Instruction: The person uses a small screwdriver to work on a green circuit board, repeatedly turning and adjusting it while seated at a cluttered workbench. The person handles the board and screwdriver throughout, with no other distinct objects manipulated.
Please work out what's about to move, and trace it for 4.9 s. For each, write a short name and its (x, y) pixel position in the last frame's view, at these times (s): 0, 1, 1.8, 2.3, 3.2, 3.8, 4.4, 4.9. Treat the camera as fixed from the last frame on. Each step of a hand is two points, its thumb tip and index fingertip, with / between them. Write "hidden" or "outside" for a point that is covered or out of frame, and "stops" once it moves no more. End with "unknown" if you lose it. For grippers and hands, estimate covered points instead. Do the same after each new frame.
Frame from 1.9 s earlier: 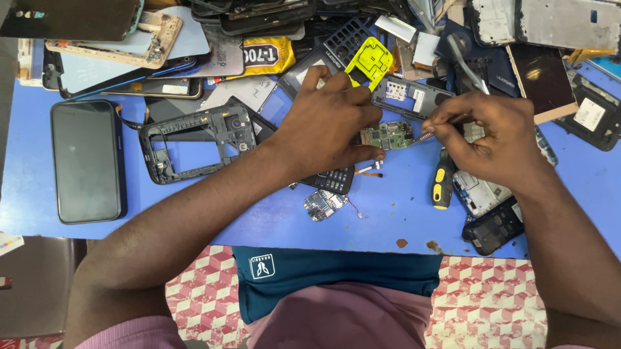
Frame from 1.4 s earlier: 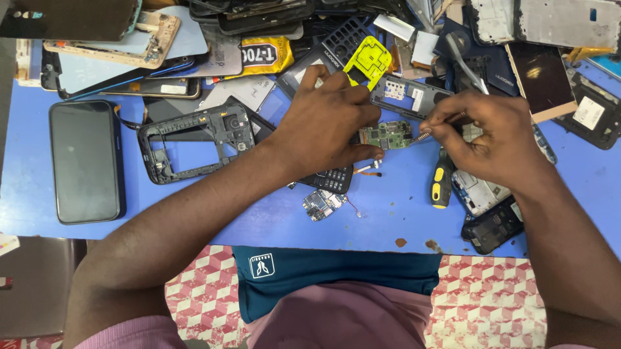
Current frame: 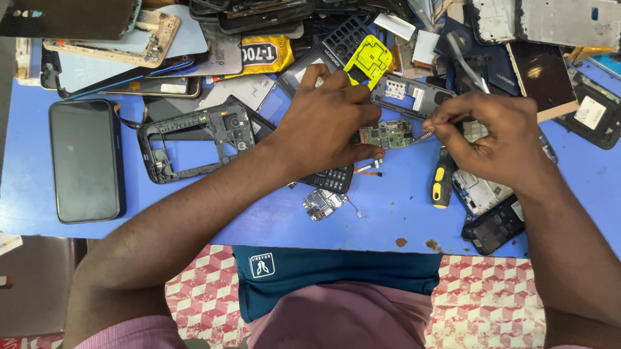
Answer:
right hand: (436, 123)/(441, 116) (436, 122)/(441, 116) (430, 129)/(435, 121) (431, 128)/(438, 119) (435, 126)/(440, 119) (431, 129)/(436, 119) (424, 143)/(436, 104) (425, 138)/(434, 109)

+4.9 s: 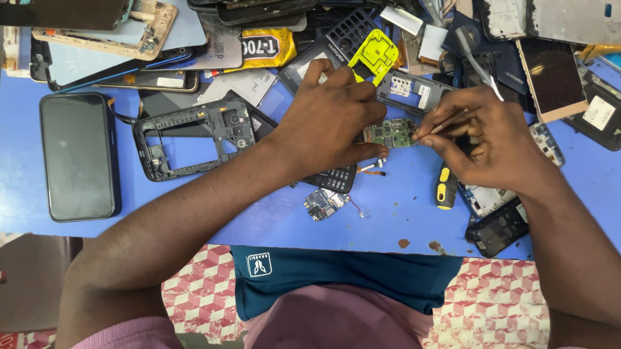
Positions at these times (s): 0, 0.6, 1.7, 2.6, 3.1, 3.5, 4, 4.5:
right hand: (430, 135)/(442, 106) (434, 132)/(447, 103) (435, 130)/(449, 100) (432, 133)/(448, 108) stops

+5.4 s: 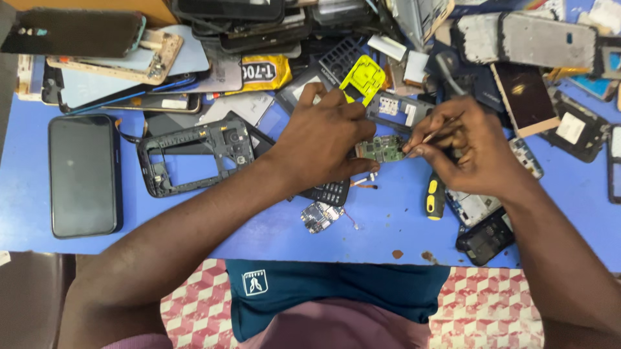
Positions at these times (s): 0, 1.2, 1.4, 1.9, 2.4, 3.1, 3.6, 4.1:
right hand: (423, 146)/(434, 122) (425, 155)/(443, 138) (425, 148)/(442, 128) (420, 145)/(435, 129) stops

